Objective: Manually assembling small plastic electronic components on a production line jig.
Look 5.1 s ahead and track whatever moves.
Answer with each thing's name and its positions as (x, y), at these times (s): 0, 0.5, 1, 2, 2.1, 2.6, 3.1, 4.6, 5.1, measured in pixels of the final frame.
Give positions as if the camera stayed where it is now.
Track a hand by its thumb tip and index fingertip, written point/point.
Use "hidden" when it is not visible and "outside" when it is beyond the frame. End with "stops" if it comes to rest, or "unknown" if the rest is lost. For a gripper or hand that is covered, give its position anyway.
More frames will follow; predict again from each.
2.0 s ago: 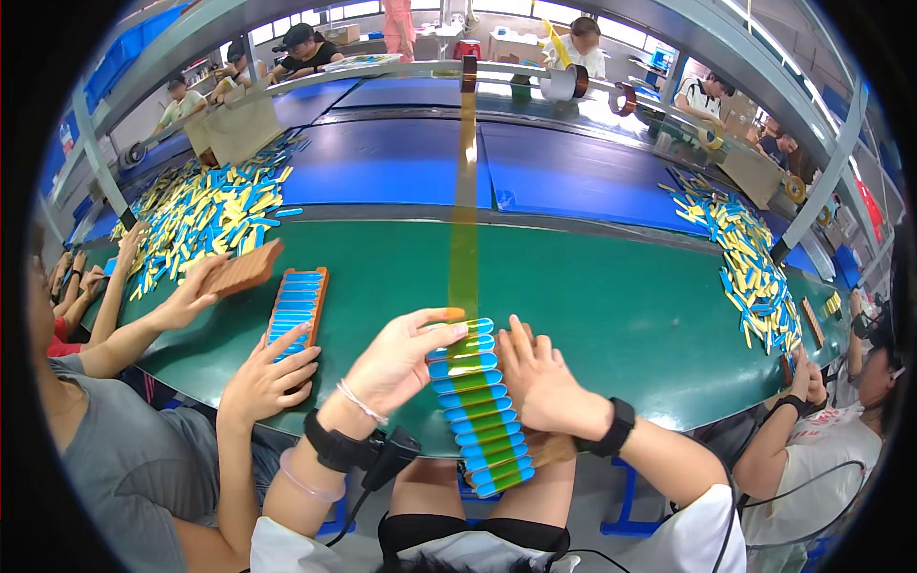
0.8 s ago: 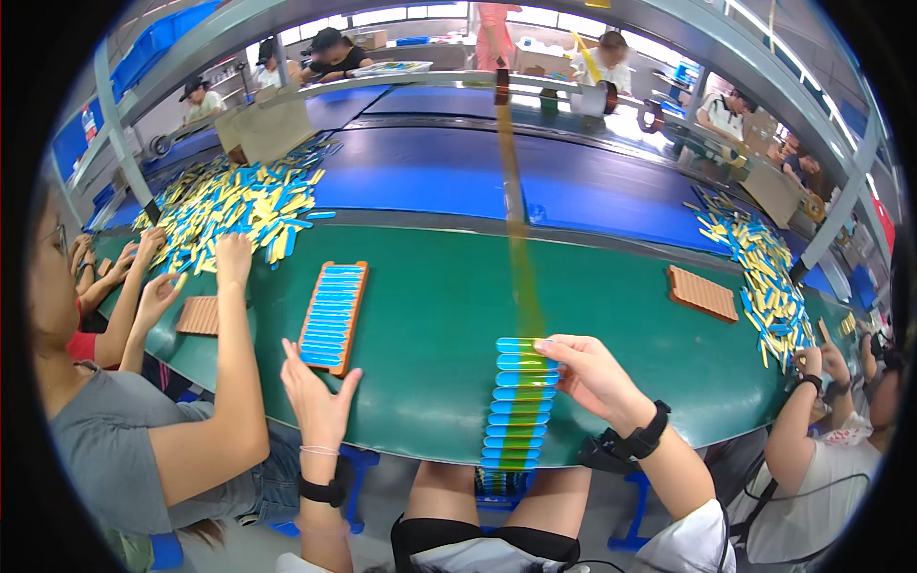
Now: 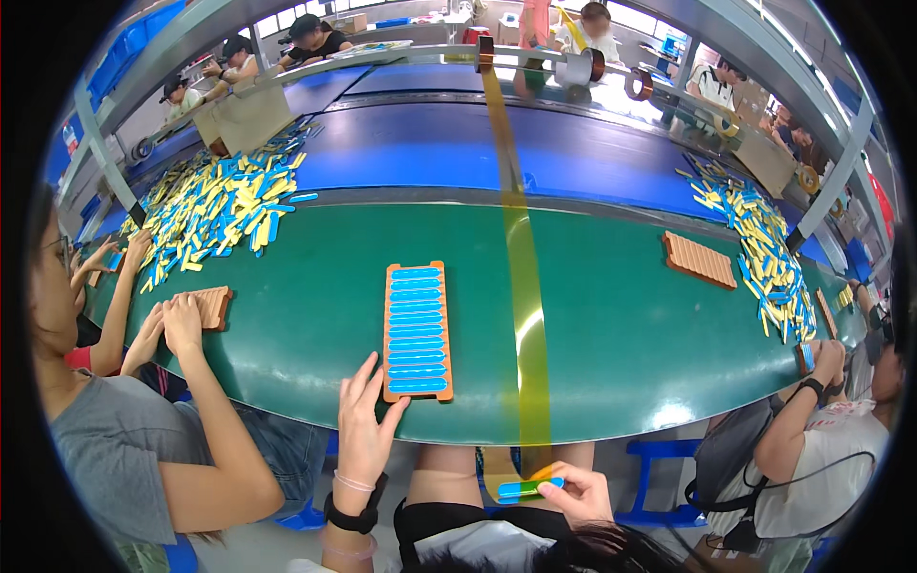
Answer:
amber tape strip with blue plastic pieces: (524, 488) (532, 488) (531, 474) (531, 452) (531, 453) (525, 445) (519, 421) (562, 376) (554, 370)
orange grooved jig tray: (417, 331) (510, 392) (523, 380) (518, 382) (518, 382) (518, 382) (518, 382) (514, 378) (371, 245)
left hand: (409, 404)/(386, 368) (504, 486)/(480, 443) (504, 478)/(489, 431) (503, 474)/(525, 456) (500, 472)/(525, 451) (458, 448)/(505, 419) (505, 230)/(501, 243) (509, 400)/(548, 388) (351, 274)/(379, 223)
right hand: (538, 491)/(535, 485) (552, 474)/(562, 460) (552, 459)/(577, 458) (550, 432)/(569, 414) (549, 435)/(569, 417) (547, 437)/(566, 418) (527, 442)/(552, 422) (595, 296)/(577, 302) (574, 302)/(565, 321)

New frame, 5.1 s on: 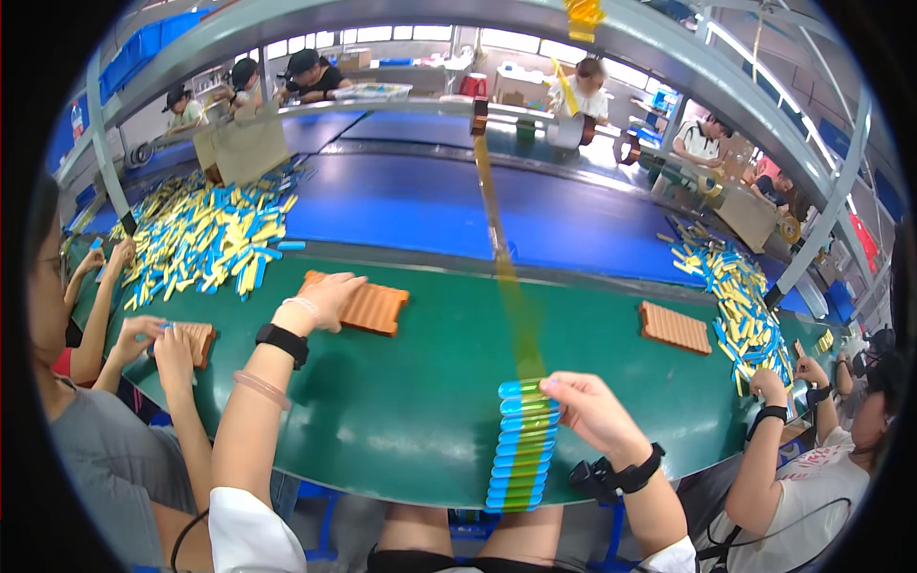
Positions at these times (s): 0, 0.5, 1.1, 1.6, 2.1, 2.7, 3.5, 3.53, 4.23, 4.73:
amber tape strip with blue plastic pieces: (526, 441) (501, 439) (488, 511) (500, 500) (513, 496) (519, 494) (493, 499) (488, 501) (454, 496) (396, 496)
orange grooved jig tray: (355, 304) (332, 280) stops
orange grooved jig tray: hidden hidden (773, 414) (773, 414) (773, 414) (773, 414) (773, 414) (773, 414) (637, 413) (497, 445)
left hand: (334, 329)/(364, 281) (498, 376)/(499, 386) (487, 506)/(483, 507) (464, 536)/(467, 546) (459, 458)/(467, 467) (445, 452)/(454, 462) (468, 505)/(465, 496) (478, 503)/(476, 494) (448, 498)/(441, 496) (386, 495)/(381, 488)
right hand: (548, 380)/(538, 397) (523, 379)/(515, 396) (504, 502)/(497, 505) (523, 496)/(525, 497) (527, 486)/(530, 493) (533, 484)/(536, 490) (509, 497)/(506, 498) (506, 499)/(503, 498) (626, 479)/(689, 439) (481, 525)/(558, 482)

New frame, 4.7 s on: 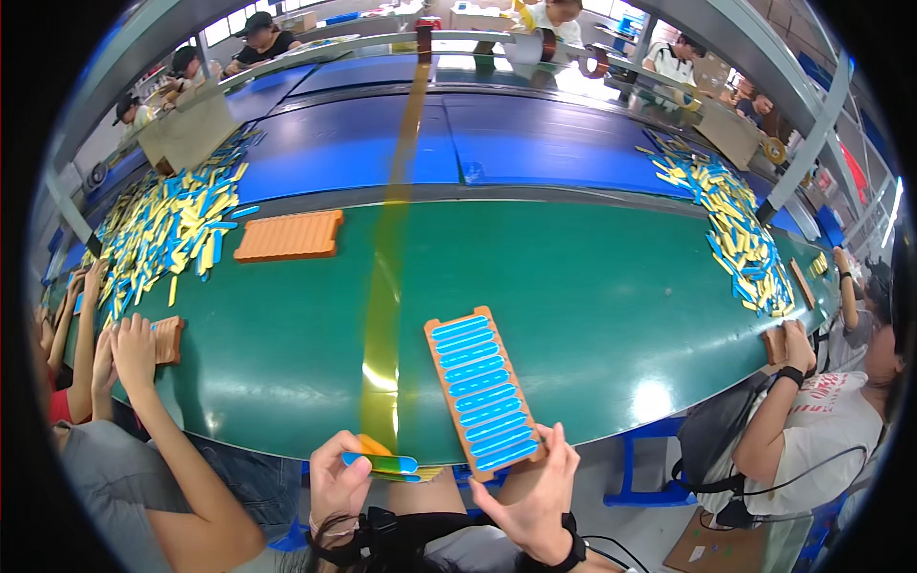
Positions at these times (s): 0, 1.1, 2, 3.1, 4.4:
amber tape strip with blue plastic pieces: (383, 464) (505, 461) (507, 458) (502, 438) (496, 420)
orange grooved jig tray: (483, 391) (477, 363) (485, 362) stops
left hand: (371, 464)/(365, 457) (473, 463)/(429, 383) (466, 463)/(495, 442) (462, 463)/(496, 424) (406, 387)/(467, 341)
right hand: (482, 482)/(559, 425) (530, 441)/(539, 431) (527, 438)/(550, 428) (522, 412)/(538, 389) (519, 415)/(533, 395)

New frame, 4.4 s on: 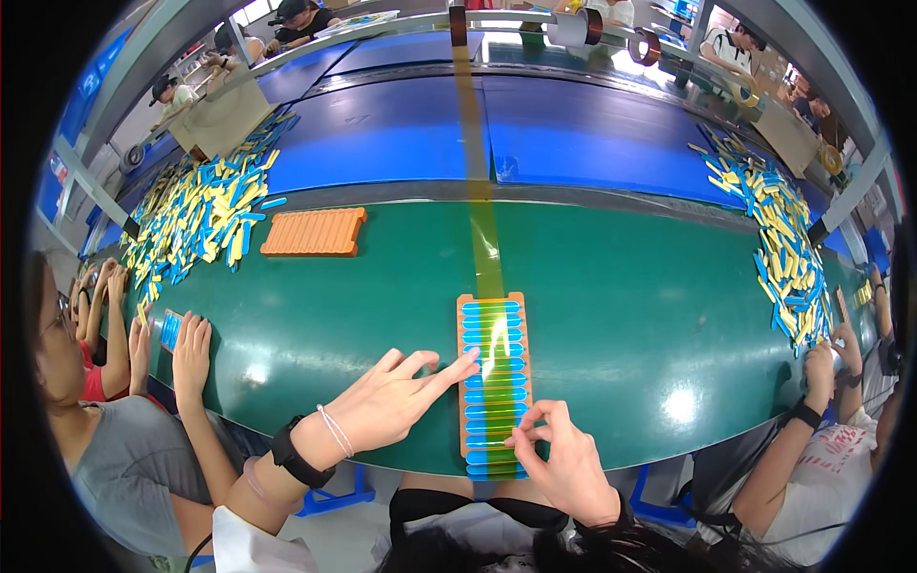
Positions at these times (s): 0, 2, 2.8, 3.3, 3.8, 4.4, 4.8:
amber tape strip with blue plastic pieces: (494, 437) (453, 364) (448, 388) (458, 390) (487, 454) (485, 452) (483, 426)
orange grooved jig tray: (494, 378) (509, 363) (696, 252) (722, 244) stops
left hand: (412, 392)/(475, 356) (422, 159)/(461, 189) (438, 306)/(454, 292) (449, 302)/(457, 307) (488, 440)/(485, 438) (484, 461)/(479, 454) (478, 453)/(468, 455)
right hand: (518, 434)/(536, 417) (520, 361)/(543, 306) (694, 277)/(675, 247) (480, 304)/(483, 315) (506, 439)/(504, 438) (494, 466)/(499, 460) (495, 463)/(499, 456)

